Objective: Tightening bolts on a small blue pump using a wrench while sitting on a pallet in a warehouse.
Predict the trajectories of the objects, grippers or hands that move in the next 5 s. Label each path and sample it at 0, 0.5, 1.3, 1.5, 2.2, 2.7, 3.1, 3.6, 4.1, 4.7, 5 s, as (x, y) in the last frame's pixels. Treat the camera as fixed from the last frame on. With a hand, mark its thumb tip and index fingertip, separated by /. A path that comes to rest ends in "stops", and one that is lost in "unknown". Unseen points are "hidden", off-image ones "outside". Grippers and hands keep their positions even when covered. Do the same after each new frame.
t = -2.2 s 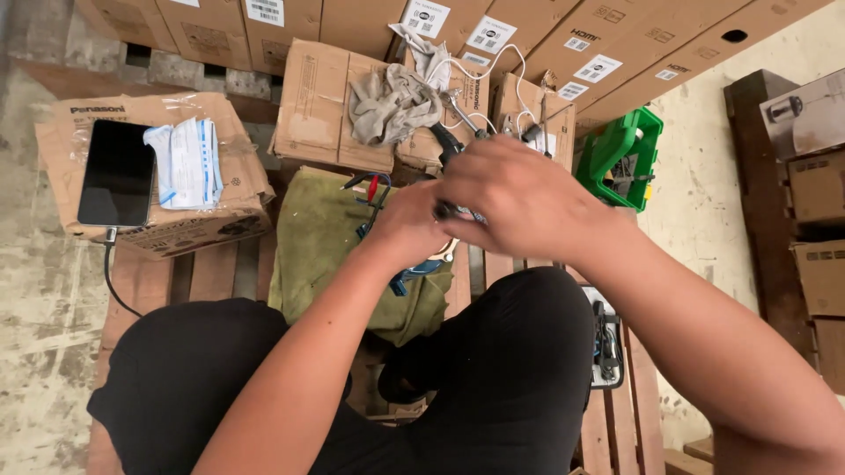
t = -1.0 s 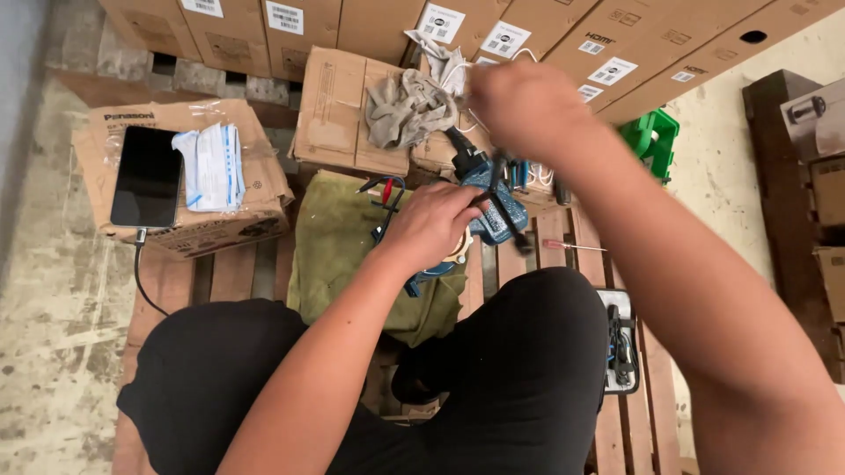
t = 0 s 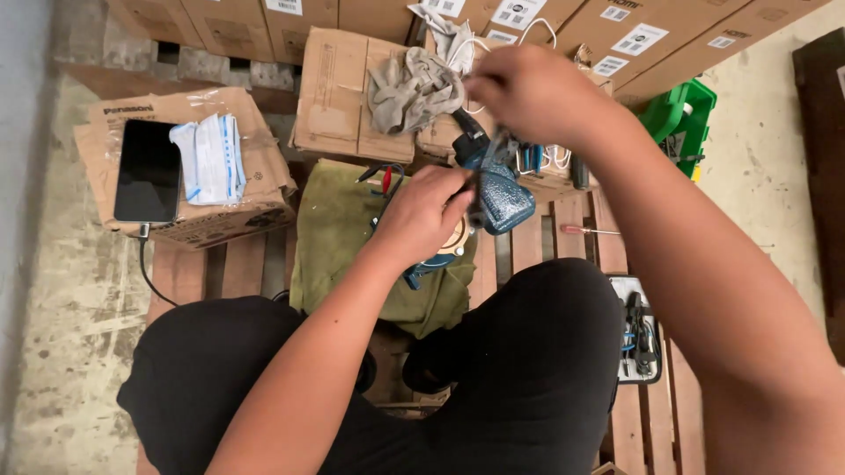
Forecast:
black Y-shaped socket wrench: (481, 172) (491, 188) (501, 180) (499, 191) (496, 179) (494, 190) (483, 175) (520, 201) (484, 169) (494, 160) (527, 221)
left hand: (468, 194)/(471, 185) (476, 213)/(478, 188) (472, 195)/(475, 182) (476, 202)/(482, 189) (477, 198)/(468, 199) (472, 200)/(476, 187) (468, 198)/(478, 200) (486, 244)/(470, 173) (481, 257)/(469, 182) (476, 273)/(468, 184) (439, 282)/(440, 194)
right hand: (471, 84)/(491, 107) (486, 240)/(469, 209) (538, 179)/(564, 208) (502, 258)/(541, 248) (469, 114)/(471, 122) (509, 232)/(548, 249) (500, 252)/(461, 195) (471, 205)/(499, 197) (477, 192)/(478, 167) (492, 191)/(502, 175) (521, 233)/(512, 220)

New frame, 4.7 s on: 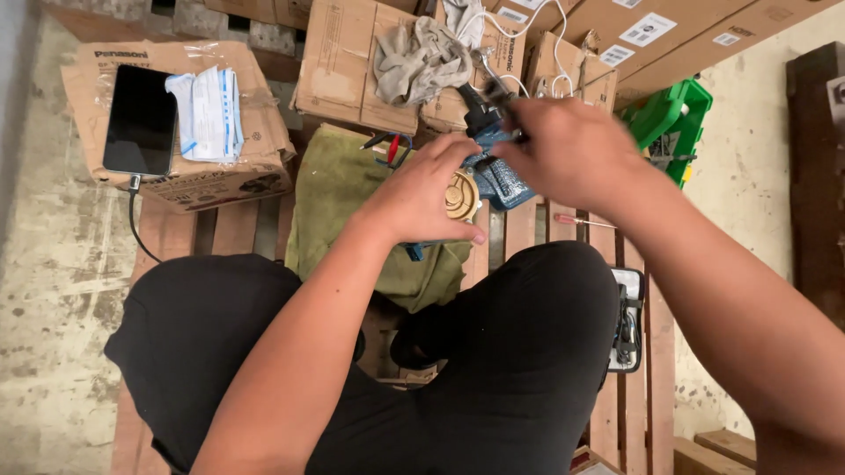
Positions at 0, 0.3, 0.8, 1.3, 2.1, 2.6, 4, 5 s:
black Y-shaped socket wrench: (508, 125) (538, 188) (518, 217) (522, 200) (517, 196) (532, 230) (471, 219) (450, 169)
small blue pump with brass cover: (467, 191) (461, 189) (460, 187) (461, 188) (458, 195) (441, 221) (461, 187) (448, 210)
left hand: (481, 241)/(479, 152) (444, 247)/(450, 159) (435, 235)/(433, 180) (456, 210)/(466, 188) (475, 223)/(460, 223) (449, 222)/(449, 216) (456, 230)/(447, 216) (431, 177)/(445, 176)
right hand: (504, 157)/(515, 142) (531, 200)/(523, 187) (505, 211)/(498, 206) (494, 209)/(504, 216) (526, 215)/(490, 162) (522, 202)/(505, 196) (487, 228)/(513, 229) (464, 158)/(467, 163)

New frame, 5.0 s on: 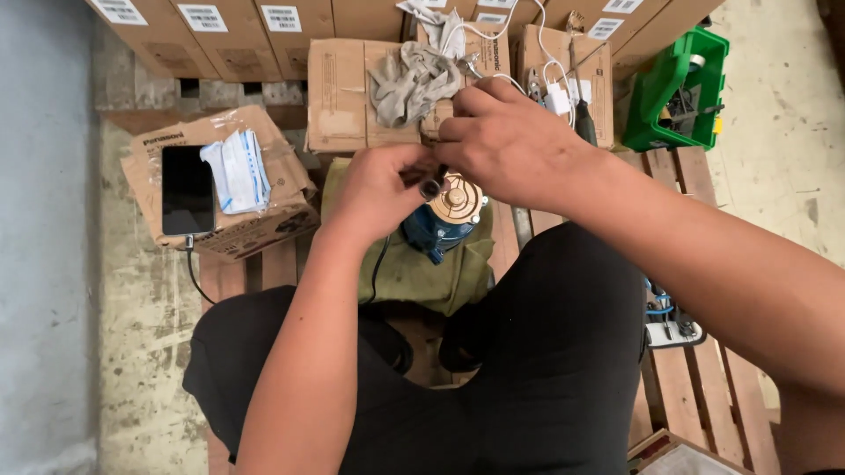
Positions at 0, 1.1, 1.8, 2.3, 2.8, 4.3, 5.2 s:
black Y-shaped socket wrench: (442, 172) (438, 177) (446, 173) (439, 168) (443, 167) (439, 151) (443, 155)
left hand: (427, 183)/(440, 179) (445, 198)/(437, 191) (440, 188)/(437, 197) (443, 183)/(417, 203) (439, 185)/(440, 174) (443, 188)/(439, 187) (429, 188)/(445, 180)
right hand: (452, 159)/(456, 163) (433, 152)/(460, 173) (462, 191)/(452, 158) (469, 130)/(410, 134) (439, 142)/(458, 134) (429, 151)/(475, 184) (446, 173)/(463, 157)

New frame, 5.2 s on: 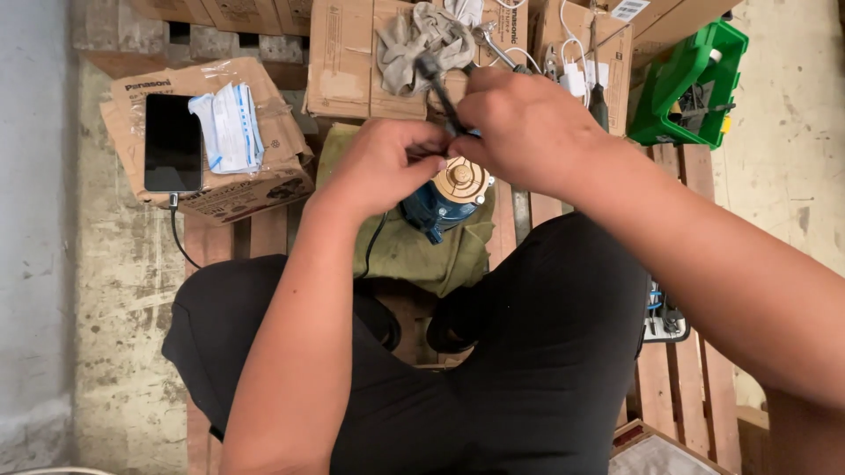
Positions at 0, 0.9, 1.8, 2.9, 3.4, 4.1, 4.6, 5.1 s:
black Y-shaped socket wrench: (458, 128) (444, 148) (519, 93) (493, 118) (491, 126) (516, 141) (500, 98) (543, 141)
small blue pump with brass cover: (457, 185) (455, 185) (464, 171) (463, 174) (472, 175) (472, 176) (471, 173) (477, 167)
left hand: (440, 162)/(458, 155) (445, 169)/(448, 167) (441, 202)/(445, 143) (459, 212)/(455, 146) (488, 213)/(476, 150) (484, 209)/(473, 135) (478, 208)/(467, 129) (481, 204)/(472, 135)
right hand: (459, 148)/(479, 132) (480, 118)/(397, 142) (518, 97)/(499, 86) (514, 125)/(465, 124) (439, 122)/(482, 118) (464, 135)/(497, 133) (494, 106)/(498, 112) (508, 151)/(515, 146)

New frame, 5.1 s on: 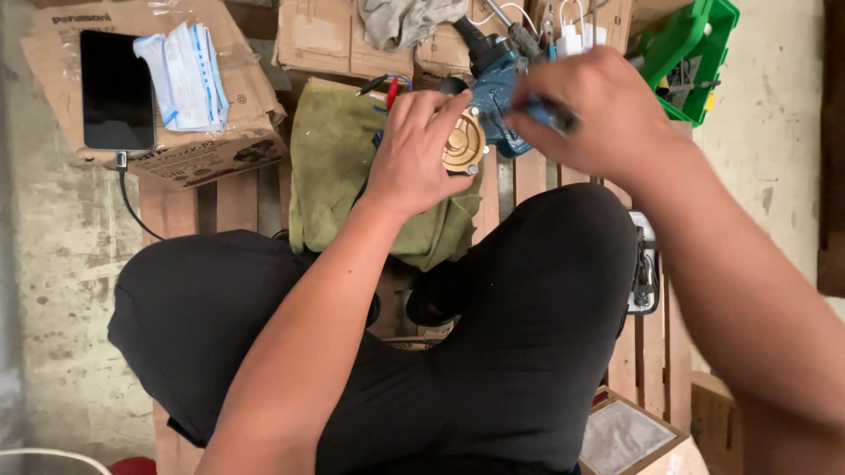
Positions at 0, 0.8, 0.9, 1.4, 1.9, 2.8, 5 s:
black Y-shaped socket wrench: (548, 108) (529, 179) (511, 163) (510, 135) (482, 118) (450, 121) (496, 78)
small blue pump with brass cover: (470, 135) (462, 134) (458, 134) (459, 137) (452, 145) (442, 151) (464, 143)
left hand: (472, 175)/(467, 98) (473, 177)/(451, 75) (475, 178)/(444, 78) (475, 176)/(441, 89) (480, 163)/(422, 106) (458, 177)/(412, 128) (456, 173)/(425, 128)
right hand: (508, 118)/(517, 113) (468, 151)/(504, 166) (466, 122)/(506, 159) (474, 139)/(493, 135) (441, 107)/(467, 113) (417, 82)/(442, 110) (481, 65)/(511, 81)

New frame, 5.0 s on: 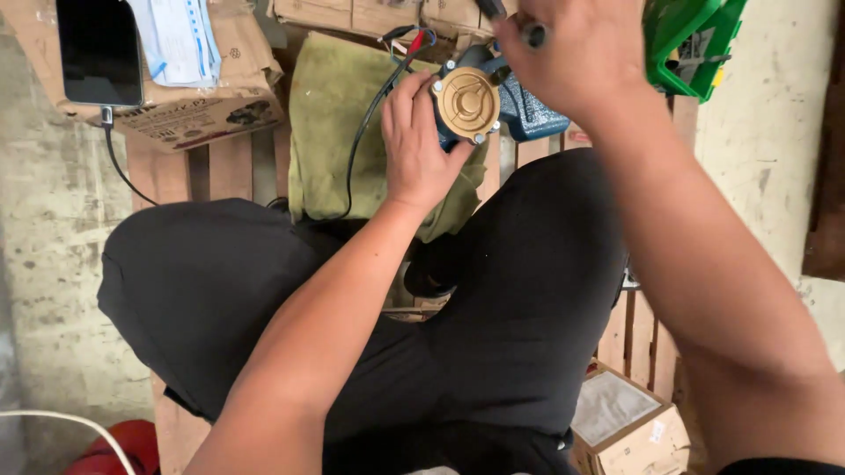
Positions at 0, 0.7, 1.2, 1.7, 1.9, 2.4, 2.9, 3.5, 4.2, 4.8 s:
black Y-shaped socket wrench: (518, 33) (540, 156) (527, 128) (570, 81) (533, 67) (500, 65) (484, 73) (583, 59) (615, 65) (636, 70)
left hand: (467, 137)/(438, 86) (474, 144)/(440, 83) (466, 147)/(439, 83) (476, 140)/(443, 81) (473, 145)/(444, 75) (469, 147)/(442, 78) (464, 149)/(430, 82) (471, 144)/(439, 85) (476, 154)/(436, 93) (496, 143)/(433, 78)
right hand: (502, 18)/(534, 37) (496, 123)/(509, 150) (466, 69)/(507, 111) (499, 81)/(525, 73) (467, 73)/(489, 60) (430, 65)/(480, 65) (401, 49)/(438, 51) (515, 58)/(545, 62) unknown

